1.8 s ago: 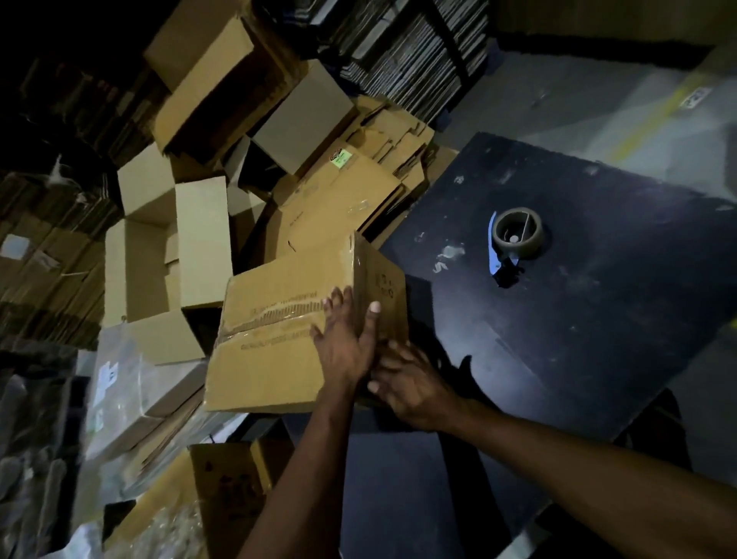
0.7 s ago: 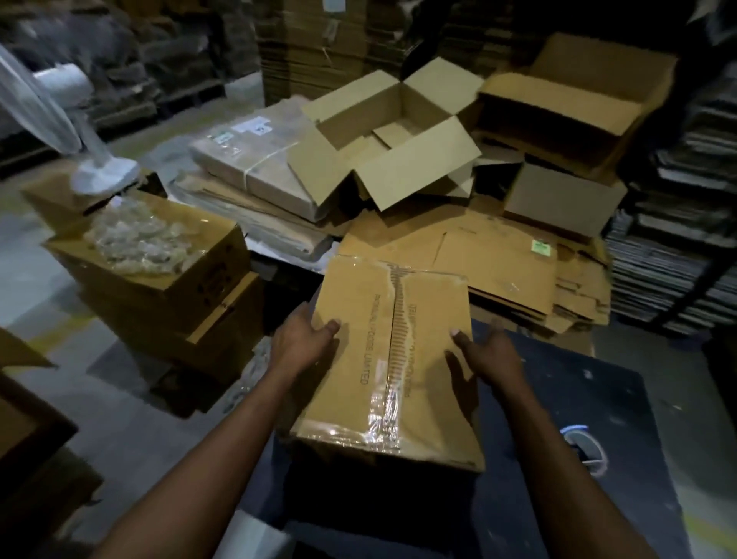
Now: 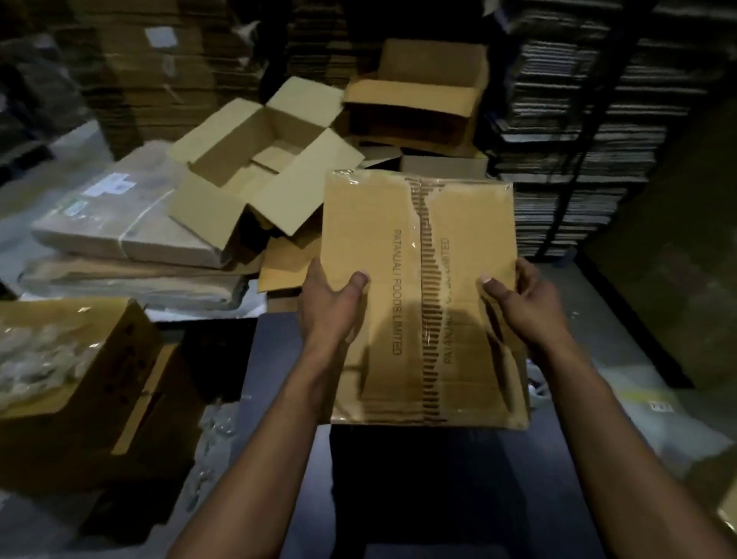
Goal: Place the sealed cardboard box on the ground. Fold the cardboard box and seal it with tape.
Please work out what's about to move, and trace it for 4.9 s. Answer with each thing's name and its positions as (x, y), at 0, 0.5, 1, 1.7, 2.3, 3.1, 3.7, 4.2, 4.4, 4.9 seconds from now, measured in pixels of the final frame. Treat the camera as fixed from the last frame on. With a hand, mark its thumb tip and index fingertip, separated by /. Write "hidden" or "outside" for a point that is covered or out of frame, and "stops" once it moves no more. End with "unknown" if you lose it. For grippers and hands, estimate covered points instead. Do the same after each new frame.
taped cardboard box with printed text: (424, 300) outside outside outside outside outside hidden hidden hidden hidden
left hand: (367, 271)/(344, 257) (699, 317)/(664, 290) outside outside outside outside (548, 319)/(546, 316) (359, 265)/(364, 266) (289, 259)/(295, 259) (243, 257)/(245, 255)
right hand: (489, 274)/(504, 259) outside outside outside outside outside (618, 312)/(597, 315) (420, 249)/(412, 249) (338, 246)/(335, 245) (284, 203)/(292, 218)

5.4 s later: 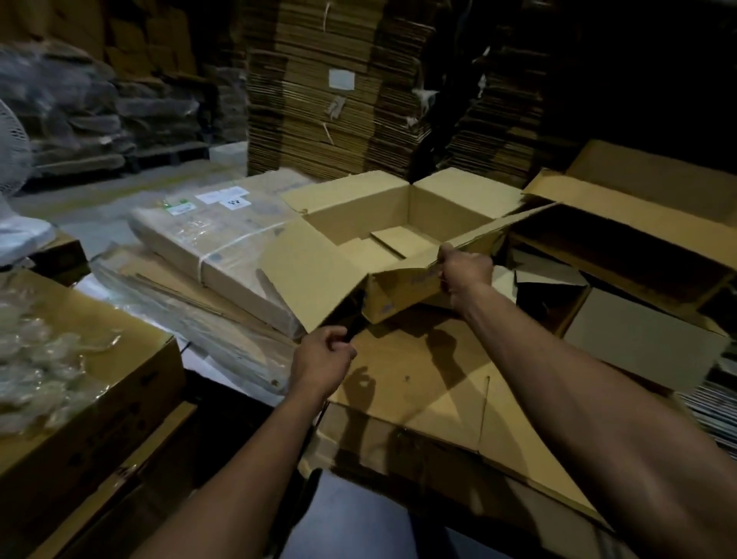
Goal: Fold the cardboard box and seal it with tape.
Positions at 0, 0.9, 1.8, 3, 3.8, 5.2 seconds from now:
yellow-brown cardboard box with barcode: (397, 244) outside outside outside hidden outside
left hand: (354, 347)/(347, 331) outside unknown

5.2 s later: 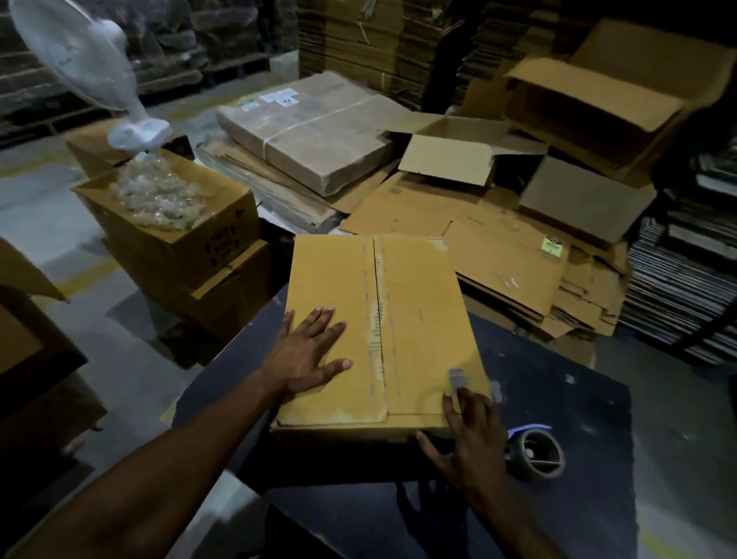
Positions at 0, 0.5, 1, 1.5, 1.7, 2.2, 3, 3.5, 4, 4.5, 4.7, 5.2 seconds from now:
yellow-brown cardboard box with barcode: (378, 334) (358, 329) (357, 326) (356, 323) (351, 330) (351, 338) (376, 384) (400, 366) stops
blue tape dispenser with tape roll: (533, 451) (533, 451) (533, 451) (533, 451) (533, 451) (511, 416) (336, 331) (328, 312) (304, 313) (301, 326) (312, 330) (307, 343)
left hand: (349, 357)/(343, 317) (387, 373)/(345, 334) (361, 443)/(339, 357) (376, 389)/(347, 358) (383, 388)/(340, 355) (367, 387)/(335, 359) (278, 364)/(271, 355) (266, 315)/(275, 320) (256, 304)/(279, 315) (243, 330)/(255, 346) (237, 340)/(248, 355) (247, 357)/(257, 373)
right hand: (421, 437)/(447, 403) (415, 405)/(428, 375) (379, 445)/(385, 403) (378, 433)/(388, 388) (494, 417)/(493, 387) (523, 404)/(520, 398) (352, 323)/(333, 299) (348, 309)/(330, 276) (338, 324)/(306, 281) (324, 347)/(299, 324) (334, 349)/(306, 328) (328, 358)/(303, 339)

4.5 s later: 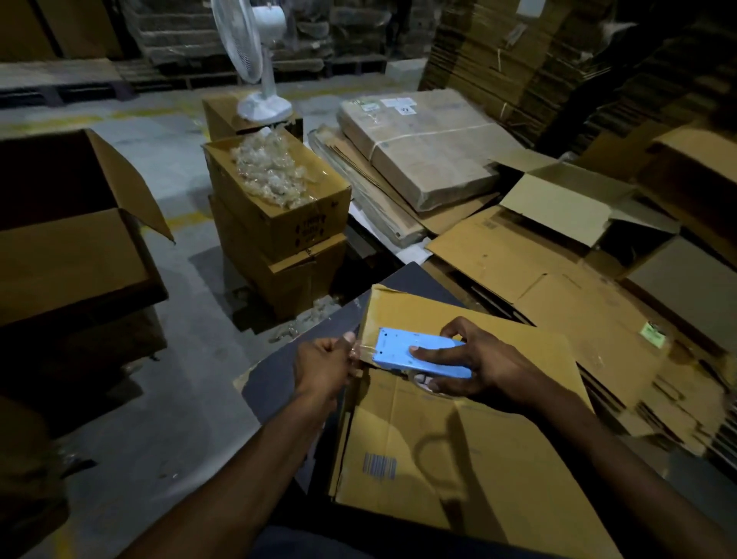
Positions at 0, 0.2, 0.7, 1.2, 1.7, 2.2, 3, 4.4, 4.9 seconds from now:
yellow-brown cardboard box with barcode: (466, 409) (466, 409) (466, 409) (466, 409) (469, 407) (468, 416) (430, 431) (376, 401) (371, 398)
blue tape dispenser with tape roll: (421, 357) (426, 363) (406, 368) (390, 372) (396, 370) (450, 388) (468, 426) (461, 431) (466, 437)
left hand: (347, 335)/(354, 353) (336, 341)/(343, 360) (334, 357)/(341, 377) (348, 364)/(345, 377) (391, 408)/(380, 349) (403, 415)/(382, 353) (379, 432)/(392, 367) (364, 430)/(383, 370) (415, 469)/(423, 399)
right hand: (432, 383)/(412, 351) (435, 386)/(416, 357) (418, 389)/(397, 361) (406, 392)/(404, 366) (409, 384)/(410, 359) (458, 398)/(455, 380) (478, 432)/(474, 424) (470, 447)/(452, 414) (480, 446)/(456, 412)

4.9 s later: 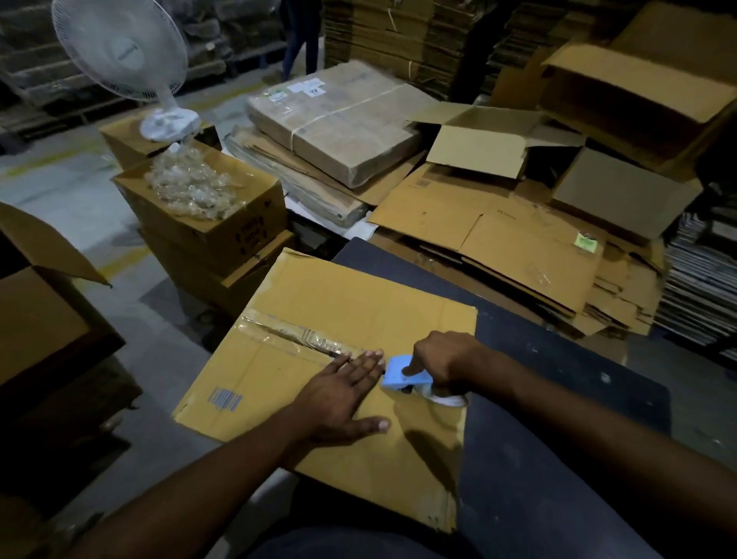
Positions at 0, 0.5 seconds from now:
blue tape dispenser with tape roll: (419, 378) (469, 399)
left hand: (384, 421)/(381, 358) (431, 445)/(416, 369)
right hand: (436, 382)/(411, 360) (495, 415)/(462, 385)

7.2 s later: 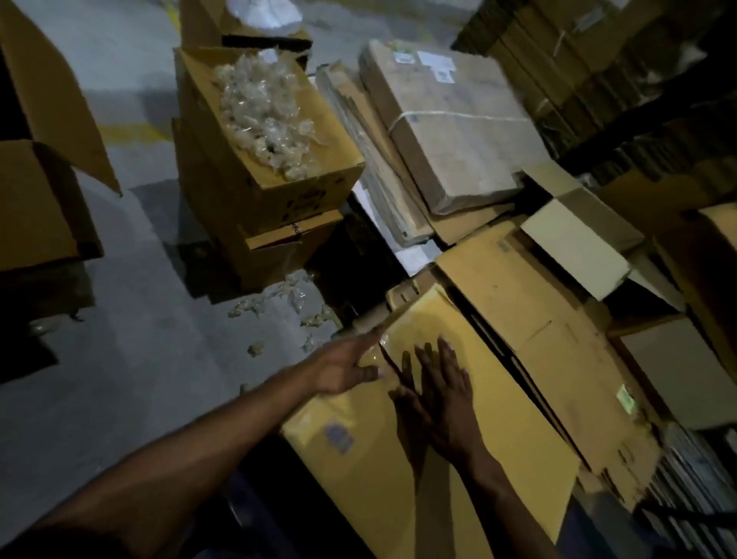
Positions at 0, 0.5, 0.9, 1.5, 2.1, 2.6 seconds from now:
yellow-brown cardboard box with barcode: (432, 438) (449, 454) (495, 494) (537, 515) (542, 520) (542, 520)
left hand: (388, 370)/(388, 325) (497, 481)/(489, 428) outside/(483, 514) outside outside outside
right hand: (409, 390)/(423, 348) (551, 486)/(577, 450) outside/(586, 536) outside outside outside

